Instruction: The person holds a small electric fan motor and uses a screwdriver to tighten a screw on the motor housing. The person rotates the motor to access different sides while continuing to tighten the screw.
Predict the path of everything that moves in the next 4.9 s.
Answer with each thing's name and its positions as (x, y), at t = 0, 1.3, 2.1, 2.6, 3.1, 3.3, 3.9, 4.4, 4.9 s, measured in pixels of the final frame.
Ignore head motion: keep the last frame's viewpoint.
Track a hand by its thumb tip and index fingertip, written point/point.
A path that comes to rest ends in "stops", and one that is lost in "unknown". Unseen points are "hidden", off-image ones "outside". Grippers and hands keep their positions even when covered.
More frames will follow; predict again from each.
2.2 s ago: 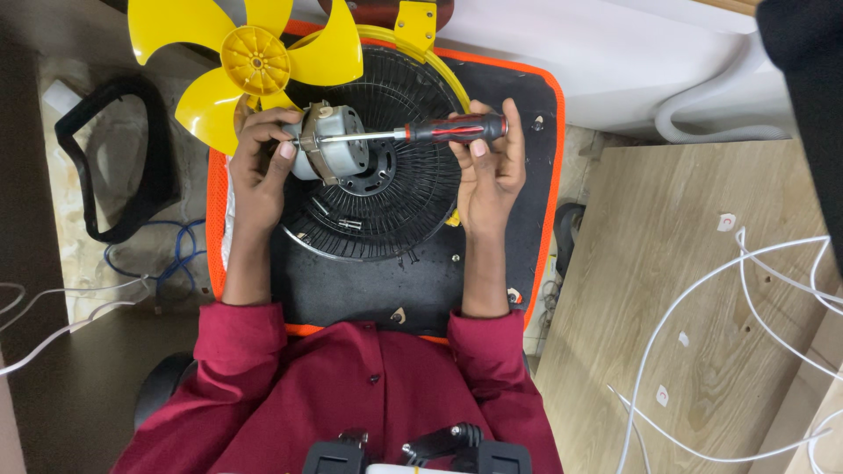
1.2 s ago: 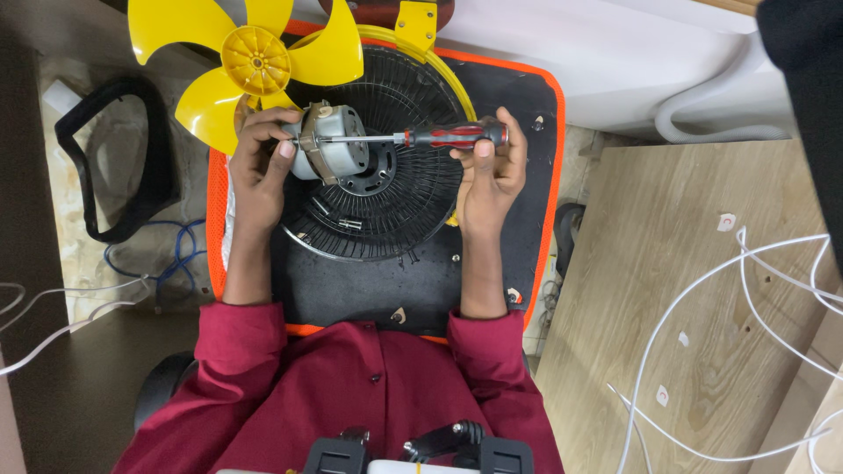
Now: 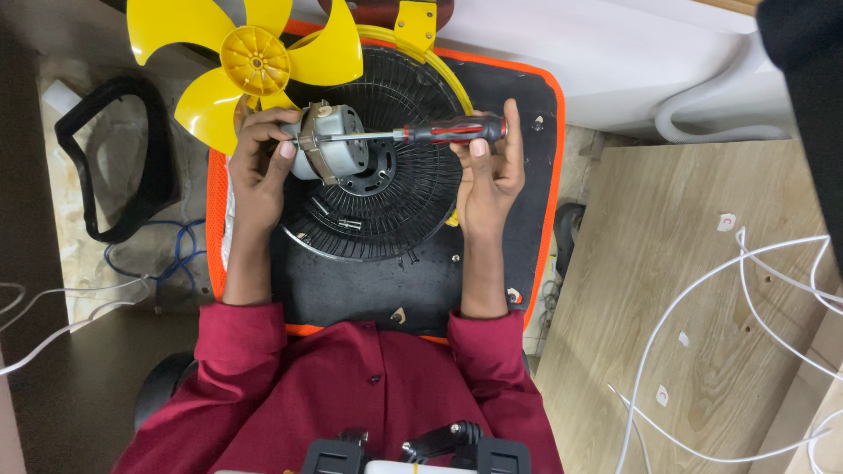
red and black screwdriver: (423, 133) (425, 135) (454, 120) (412, 142) (406, 109) stops
long thin metal screw: hidden hidden hidden hidden hidden hidden (327, 133) (345, 131) (342, 139)
left hand: (293, 147)/(288, 137) (293, 146)/(289, 138) (258, 134)/(267, 131) (256, 131)/(267, 133) (259, 142)/(267, 139) (261, 143)/(269, 140) (269, 145)/(277, 146) (213, 156)/(218, 147) (226, 152)/(226, 142)
right hand: (479, 140)/(511, 100) (477, 141)/(503, 102) (509, 147)/(540, 129) (415, 184)/(414, 170) (368, 176)/(369, 151) (347, 148)/(350, 121) (333, 143)/(333, 122) (358, 140)/(358, 126) (352, 147)/(352, 136)

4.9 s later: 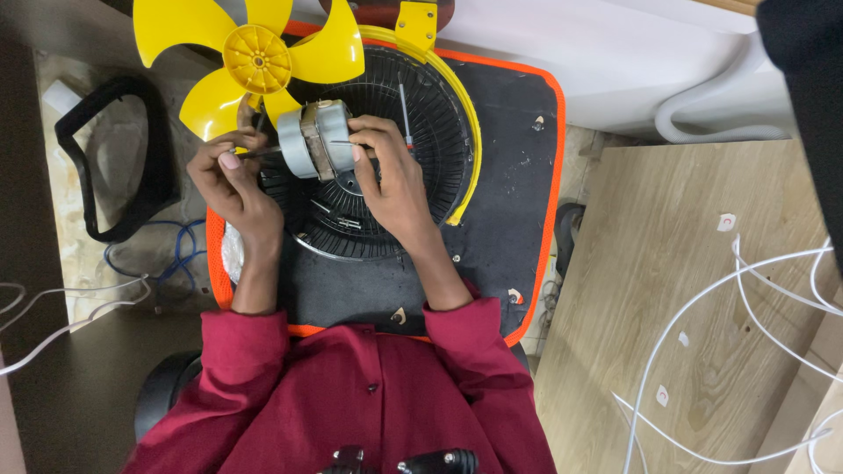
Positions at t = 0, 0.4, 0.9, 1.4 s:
long thin metal screw: (344, 142) (346, 153) (346, 185) (337, 192)
left hand: (228, 155)/(228, 146) (247, 165)/(246, 160) (331, 205)/(320, 178) (343, 199)/(340, 185)
right hand: (353, 150)/(353, 138) (354, 161)/(353, 148) (360, 191)/(364, 180) (351, 191)/(349, 175)

